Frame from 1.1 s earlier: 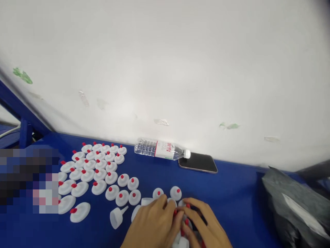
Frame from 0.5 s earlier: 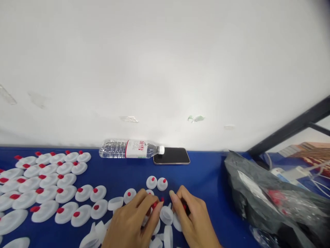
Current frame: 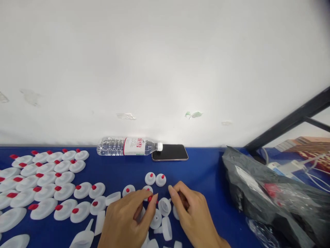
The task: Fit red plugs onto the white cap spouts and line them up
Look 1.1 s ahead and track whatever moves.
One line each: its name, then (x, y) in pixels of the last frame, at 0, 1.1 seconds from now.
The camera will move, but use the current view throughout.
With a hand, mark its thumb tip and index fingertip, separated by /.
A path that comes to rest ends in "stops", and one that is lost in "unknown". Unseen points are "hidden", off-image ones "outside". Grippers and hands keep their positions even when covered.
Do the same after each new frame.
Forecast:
white spout cap with red plug: (161, 180) (163, 194)
left hand: (154, 197)/(153, 200) (150, 168)/(155, 172)
right hand: (172, 188)/(174, 203) (171, 198)/(163, 190)

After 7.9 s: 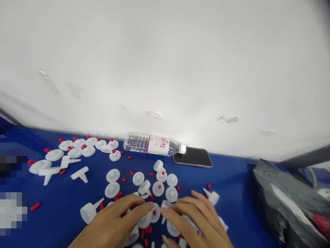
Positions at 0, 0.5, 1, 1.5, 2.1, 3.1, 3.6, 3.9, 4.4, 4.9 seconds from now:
white spout cap with red plug: (115, 156) (115, 156) (115, 156) (115, 156) (113, 153) (130, 170) (143, 182) (176, 197) (180, 199) (180, 199)
white spout cap: hidden (155, 208) (163, 203) (156, 211) (162, 222) (162, 224) (159, 225) stops
left hand: (125, 218)/(152, 210) (112, 196)/(123, 188) (106, 184)/(113, 174) (90, 174)/(100, 169) (119, 150)/(119, 148) (121, 157)/(118, 160) (152, 166)/(146, 172) (186, 180)/(179, 184) (167, 197)/(171, 204) (113, 138)/(112, 134)

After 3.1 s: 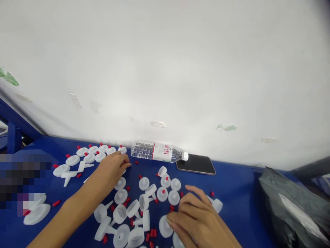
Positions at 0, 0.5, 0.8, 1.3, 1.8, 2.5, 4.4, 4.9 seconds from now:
white spout cap with red plug: (138, 173) (149, 184) (179, 199) (183, 203) stops
white spout cap: (117, 155) (117, 155) (117, 155) (117, 155) hidden hidden (116, 174) (116, 174)
left hand: (130, 163)/(127, 166) (157, 170)/(152, 176) (187, 183)/(182, 188) (171, 201)/(175, 208) (123, 145)/(122, 141) unknown
right hand: (174, 213)/(170, 224) (183, 203)/(177, 177) (177, 208)/(173, 199) (190, 202)/(184, 191) (194, 191)/(187, 190) (192, 191)/(184, 189) (194, 181)/(191, 182) (196, 184)/(192, 184)

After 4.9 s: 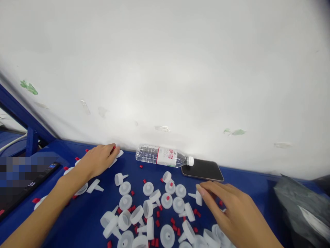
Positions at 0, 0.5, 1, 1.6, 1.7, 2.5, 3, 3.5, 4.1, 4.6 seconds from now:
handful of white spout caps: (117, 155) (193, 181) (207, 194) (207, 202) (205, 196) (194, 193) (194, 197) (206, 188) (209, 192) hidden
left hand: (122, 150)/(114, 156) (190, 161)/(183, 181) (207, 176)/(198, 191) (204, 166)/(194, 188) (197, 160)/(187, 182) (182, 160)/(179, 179) (182, 165)/(180, 184) (182, 165)/(178, 176) (198, 191)/(201, 211) (199, 191)/(204, 213)
right hand: (203, 192)/(198, 191) (207, 189)/(200, 166) (208, 178)/(193, 174) (209, 180)/(195, 180) (208, 175)/(198, 180) (196, 194)/(191, 173) (192, 196)/(191, 185) (205, 182)/(202, 174) (207, 189)/(202, 185) (211, 176)/(203, 174)

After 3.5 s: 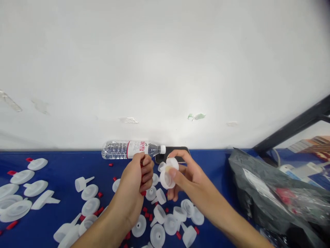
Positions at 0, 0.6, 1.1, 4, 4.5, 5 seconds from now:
handful of white spout caps: (169, 173) (177, 176) hidden hidden hidden hidden
handful of white spout caps: hidden hidden hidden (180, 180) (171, 185) hidden
left hand: (148, 156)/(144, 168) (165, 177)/(167, 195) (165, 177)/(169, 196) (172, 152)/(169, 176) (160, 174)/(156, 188) (164, 168)/(157, 185)
right hand: (166, 168)/(166, 161) (175, 173)/(172, 171) (177, 161)/(172, 160) (183, 165)/(172, 164) (170, 190)/(170, 186) (172, 178)/(174, 177)

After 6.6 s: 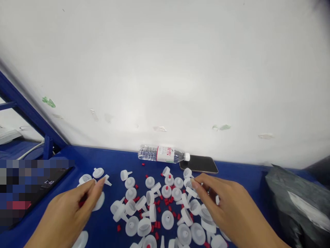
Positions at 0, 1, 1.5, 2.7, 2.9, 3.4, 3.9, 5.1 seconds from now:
left hand: (106, 185)/(93, 203) (180, 179)/(168, 198) (170, 192)/(163, 203) (154, 184)/(161, 184) (153, 181)/(163, 184) (158, 178)/(164, 180) (161, 183)/(163, 184) unknown
right hand: (196, 185)/(197, 195) (183, 200)/(179, 189) (186, 203)/(178, 188) (170, 192)/(165, 195) (170, 193)/(168, 196) (175, 179)/(170, 178) (173, 182)/(169, 182) (184, 175)/(183, 180)

